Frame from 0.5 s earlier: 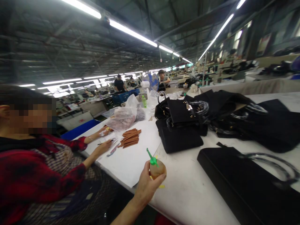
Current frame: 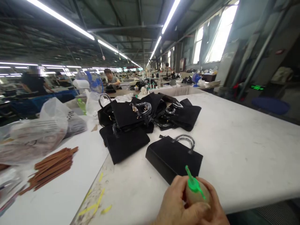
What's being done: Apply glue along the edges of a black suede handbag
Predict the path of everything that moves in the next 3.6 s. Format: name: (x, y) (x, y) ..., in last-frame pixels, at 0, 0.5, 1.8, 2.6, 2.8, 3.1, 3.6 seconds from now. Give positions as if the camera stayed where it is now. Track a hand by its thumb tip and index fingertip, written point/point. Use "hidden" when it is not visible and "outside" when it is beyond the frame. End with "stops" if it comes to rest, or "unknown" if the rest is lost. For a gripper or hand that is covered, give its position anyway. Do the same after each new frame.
glue bottle with green nozzle: (197, 194) (233, 173) (225, 168) stops
black suede handbag with wrapped handles: (173, 159) (171, 160) (138, 177) (133, 187) (140, 182) (124, 193) (128, 177)
left hand: (207, 215)/(198, 191) (213, 178)/(201, 163) (107, 168)/(108, 162) unknown
right hand: (187, 211)/(193, 180) (228, 176)/(231, 166) (183, 162)/(179, 155) (158, 189)/(156, 184) (162, 182)/(158, 177) (154, 184)/(146, 183) (154, 190)/(152, 196)

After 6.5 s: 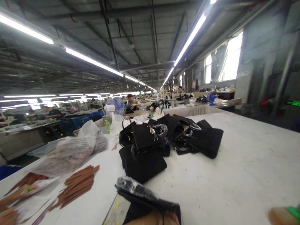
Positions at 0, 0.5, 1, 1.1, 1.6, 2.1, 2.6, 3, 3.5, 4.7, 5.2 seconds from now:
glue bottle with green nozzle: (285, 217) (285, 217) (285, 217) (285, 217) (285, 217) (285, 217) (285, 217) (285, 217) (285, 217) (285, 217) outside
black suede handbag with wrapped handles: hidden outside outside outside outside outside outside outside outside (156, 216) (165, 205)

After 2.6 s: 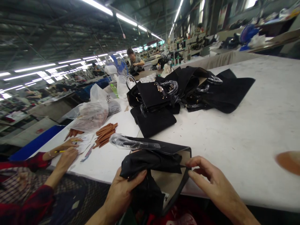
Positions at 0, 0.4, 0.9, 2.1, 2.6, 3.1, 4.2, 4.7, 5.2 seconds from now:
glue bottle with green nozzle: (289, 162) (289, 162) (289, 162) (289, 162) outside outside outside (286, 157) (280, 152)
black suede handbag with wrapped handles: (157, 174) (158, 173) (158, 172) (164, 157) (172, 150) (183, 141) (186, 160) (187, 161) (188, 162)
left hand: (146, 170)/(143, 163) (156, 177)/(152, 154) (162, 167)/(160, 146) (174, 150)/(169, 139) unknown
right hand: (189, 171)/(188, 165) (160, 171)/(164, 183) (175, 173)/(178, 184) unknown

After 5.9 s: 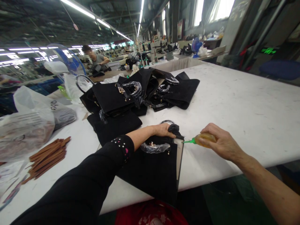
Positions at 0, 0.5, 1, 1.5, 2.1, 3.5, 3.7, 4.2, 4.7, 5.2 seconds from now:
glue bottle with green nozzle: (205, 140) (207, 138) (213, 141) (210, 143) (206, 143) (211, 148) (210, 151) (212, 151) (213, 148) (214, 158)
right hand: (200, 139)/(202, 137) (203, 138)/(205, 136) (211, 140)/(213, 137) (209, 142)/(211, 139) (205, 143)/(206, 141) (208, 147)/(211, 144) (207, 153)/(207, 149) (208, 151)/(207, 148) (209, 151)/(208, 146) (209, 159)/(208, 154)

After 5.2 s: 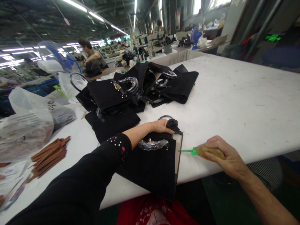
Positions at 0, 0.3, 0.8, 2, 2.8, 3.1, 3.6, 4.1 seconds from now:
glue bottle with green nozzle: (209, 153) (209, 155) (209, 166) (210, 169) (211, 176) (209, 160) (210, 182) (211, 189)
right hand: (207, 153)/(206, 148) (206, 155)/(205, 150) (205, 165)/(203, 160) (208, 173)/(206, 168) (209, 182)/(205, 178) (206, 163)/(206, 157) (208, 183)/(205, 178) (208, 192)/(205, 189)

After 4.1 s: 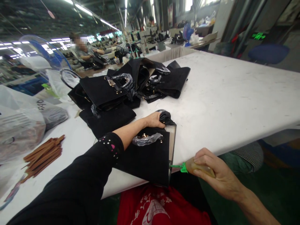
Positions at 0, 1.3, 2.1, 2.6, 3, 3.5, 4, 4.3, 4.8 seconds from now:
glue bottle with green nozzle: (199, 168) (196, 144) (194, 146) (193, 145) (194, 143) (193, 141) (195, 151) (195, 149) (195, 145)
black suede handbag with wrapped handles: (144, 155) (140, 163) (139, 159) (138, 161) (139, 160) (138, 159) (139, 164) stops
left hand: (164, 127)/(164, 124) (143, 143)/(151, 135) (142, 142)/(148, 134) (142, 143)/(149, 134) (141, 143)/(148, 135) (141, 144)/(149, 136) (143, 147)/(150, 140) (142, 148)/(148, 144) (142, 148)/(148, 144)
right hand: (197, 170)/(195, 168) (192, 148)/(190, 143) (191, 149)/(192, 141) (191, 148)/(190, 140) (191, 147)/(192, 140) (191, 145)/(191, 138) (192, 151)/(191, 145) (192, 150)/(191, 145) (194, 149)/(193, 144)

